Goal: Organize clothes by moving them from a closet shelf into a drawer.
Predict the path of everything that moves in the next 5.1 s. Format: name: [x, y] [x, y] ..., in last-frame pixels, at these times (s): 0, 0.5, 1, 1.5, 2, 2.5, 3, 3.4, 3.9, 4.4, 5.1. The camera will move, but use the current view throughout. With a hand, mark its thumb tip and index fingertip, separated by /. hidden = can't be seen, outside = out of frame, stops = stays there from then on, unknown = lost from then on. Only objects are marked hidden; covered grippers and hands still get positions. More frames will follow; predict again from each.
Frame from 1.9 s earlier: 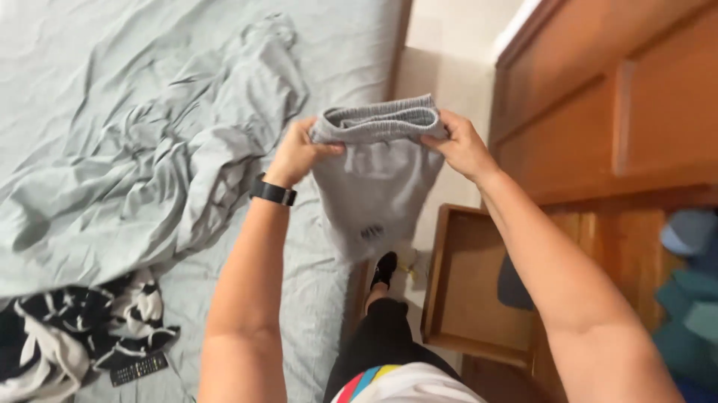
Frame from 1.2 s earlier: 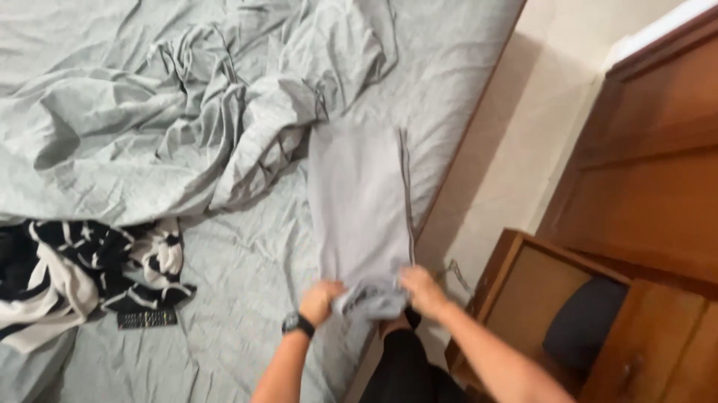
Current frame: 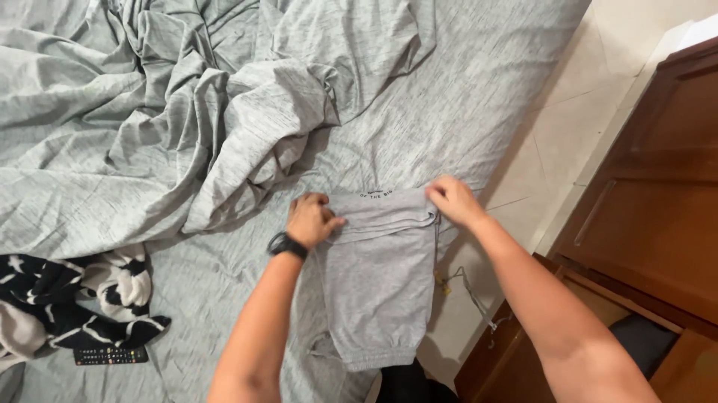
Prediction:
gray NYC sweat shorts: [379, 278] [377, 286] [377, 284] [382, 298] [381, 317] [427, 345] [548, 365] [551, 345] [584, 344] [566, 336] outside
left hand: [337, 220]/[333, 215] [347, 264]/[348, 257] [344, 248]/[351, 238] [351, 278]/[353, 250] [351, 331]/[348, 305] [383, 336]/[398, 307] [581, 344]/[605, 320] [586, 313]/[608, 322] [587, 350]/[618, 331] [569, 320]/[607, 324] outside
right hand: [429, 196]/[428, 193] [422, 257]/[417, 250] [416, 247]/[408, 234] [412, 277]/[406, 242] [401, 324]/[414, 292] [447, 373]/[462, 339] [529, 396]/[522, 387] [523, 360]/[515, 359] [571, 366]/[571, 369] [555, 359]/[548, 367] outside

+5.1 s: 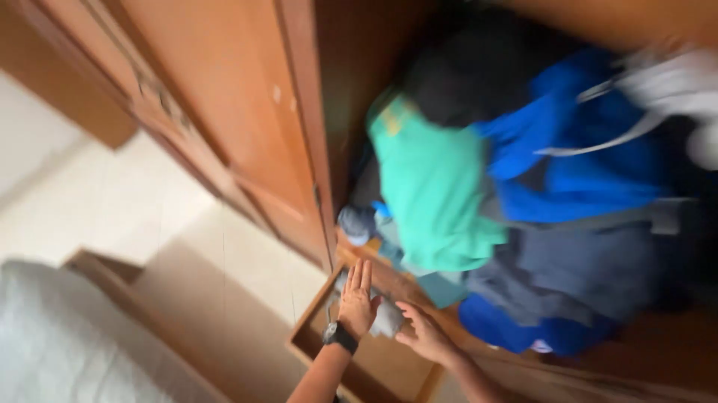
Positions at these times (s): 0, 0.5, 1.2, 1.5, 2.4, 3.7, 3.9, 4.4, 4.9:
black sports top: [473, 69] [473, 69] [451, 74] [486, 209] [446, 329] [404, 332] [403, 319] [398, 329] [402, 357]
left hand: [380, 298]/[366, 260] [502, 158]/[506, 106] [416, 31]/[414, 11] [382, 180]/[404, 139] [377, 318]/[378, 263] [357, 336]/[321, 276] [330, 305]/[337, 284] [334, 315]/[346, 291] [339, 293]/[341, 282]
right hand: [397, 337]/[398, 302] [545, 277]/[554, 246] [628, 227]/[675, 169] [533, 280]/[665, 157] [516, 311]/[511, 223] [462, 275]/[479, 218] [479, 268]/[480, 233] [486, 341]/[498, 328] [496, 324]/[495, 320]

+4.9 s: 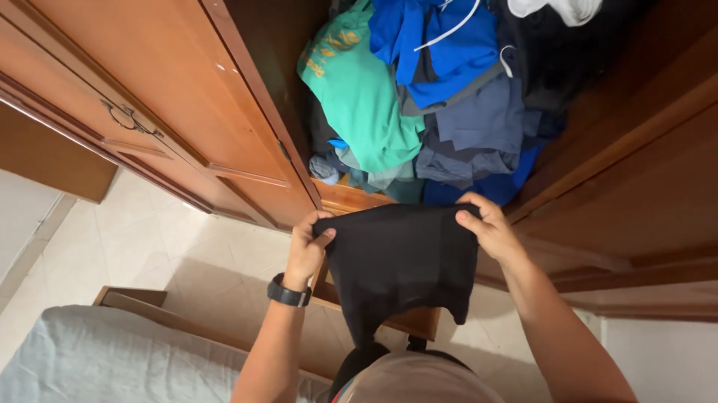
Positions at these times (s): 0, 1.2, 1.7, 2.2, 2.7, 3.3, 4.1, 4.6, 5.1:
black sports top: [398, 260] [427, 246] [414, 273] [405, 289] [417, 262] [400, 281] [398, 304] [423, 290] [432, 272]
left hand: [338, 233]/[337, 225] [376, 253]/[381, 225] [362, 247]/[361, 224] [390, 238]/[396, 219] [407, 270]/[403, 241] [371, 266]/[380, 252] [369, 293]/[370, 282] [422, 318]/[428, 308] [424, 305]/[431, 293]
right hand: [456, 213]/[456, 212] [468, 255]/[460, 229] [477, 250]/[472, 236] [440, 298]/[424, 271] [427, 273]/[424, 253] [430, 319]/[413, 288] [424, 316]/[425, 303] [432, 291]/[426, 288] [439, 280]/[443, 278]

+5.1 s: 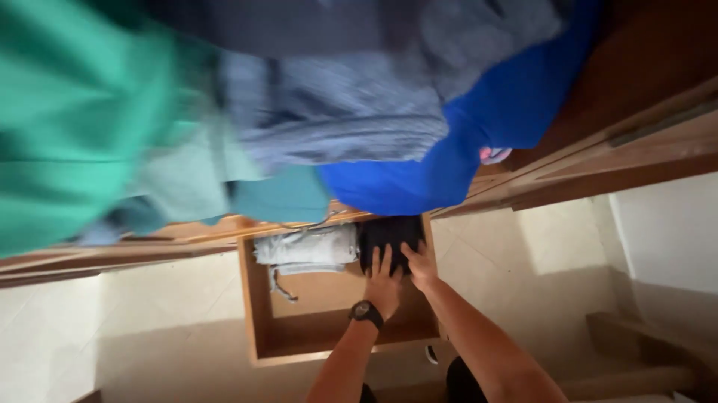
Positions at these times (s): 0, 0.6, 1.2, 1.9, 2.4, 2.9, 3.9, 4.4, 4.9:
black sports top: [392, 238] [389, 237] [390, 238] [380, 265] [362, 308] stops
left hand: [397, 285]/[399, 266] [385, 248]/[385, 232] [402, 284]/[401, 254] [292, 303]/[268, 253] [35, 130]/outside outside [138, 242]/[117, 183] outside outside
right hand: [403, 242]/[408, 234] [399, 246]/[392, 222] [402, 271]/[393, 244] [303, 287]/[265, 240] [61, 99]/outside unknown

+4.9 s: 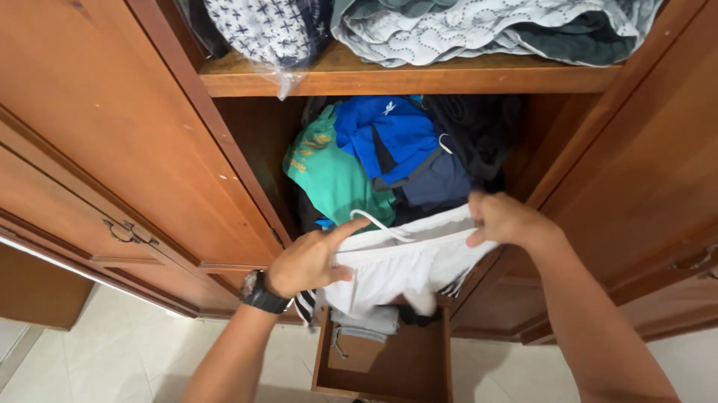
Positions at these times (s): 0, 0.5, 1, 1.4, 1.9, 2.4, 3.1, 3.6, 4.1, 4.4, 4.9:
white shorts with black stripes: [398, 265] [405, 267] [447, 279] [435, 280] [434, 284] [428, 294] [409, 297] [414, 306] [409, 309] [422, 299] [430, 290]
left hand: [351, 282]/[361, 226] [341, 268]/[326, 265] [429, 309]/[445, 293] [425, 351]/[422, 332] [434, 303]/[440, 311] [391, 328]/[382, 328] [336, 302]/[328, 291] [332, 294]/[327, 286] [324, 282]/[318, 281] [362, 288]/[355, 289] [411, 294]/[378, 257]
right hand: [472, 243]/[477, 216] [482, 188]/[496, 194] [440, 217]/[459, 226] [459, 216]/[476, 228] [443, 239]/[461, 250] [483, 241]/[499, 241] [482, 284]/[490, 270] [504, 301]/[512, 295] [496, 296]/[506, 289] [478, 275]/[488, 271] [441, 300]/[445, 273]

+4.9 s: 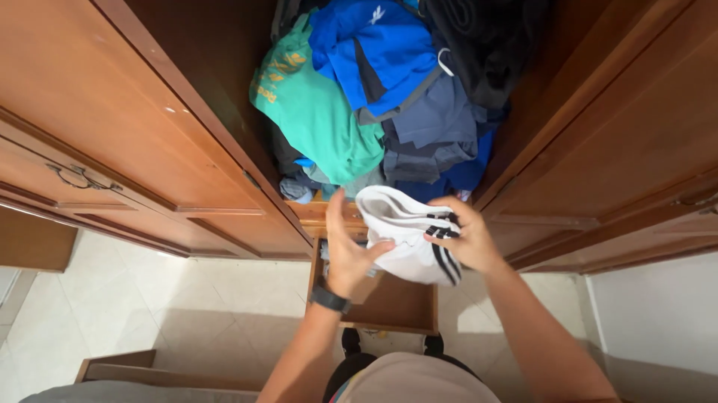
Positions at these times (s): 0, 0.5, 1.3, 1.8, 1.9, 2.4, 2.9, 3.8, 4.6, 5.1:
white shorts with black stripes: [409, 235] [387, 281] [388, 252] [392, 266] [392, 279] [392, 267] [391, 262] [389, 267] [368, 272] [374, 310]
left hand: [391, 237]/[353, 201] [364, 279]/[361, 251] [348, 256]/[340, 224] [325, 247]/[334, 238] [343, 247]/[341, 247] [363, 246]/[367, 224] [368, 244]/[367, 235] [381, 287]/[379, 251] [366, 276]/[358, 267] [331, 313]/[332, 300]
right hand: [424, 238]/[428, 210] [423, 260]/[423, 248] [441, 250]/[432, 217] [446, 265]/[442, 255] [440, 286]/[431, 274] [392, 242]/[392, 232] [410, 256]/[409, 243] [399, 251]/[394, 242] [386, 271]/[398, 244] [398, 314]/[399, 278]

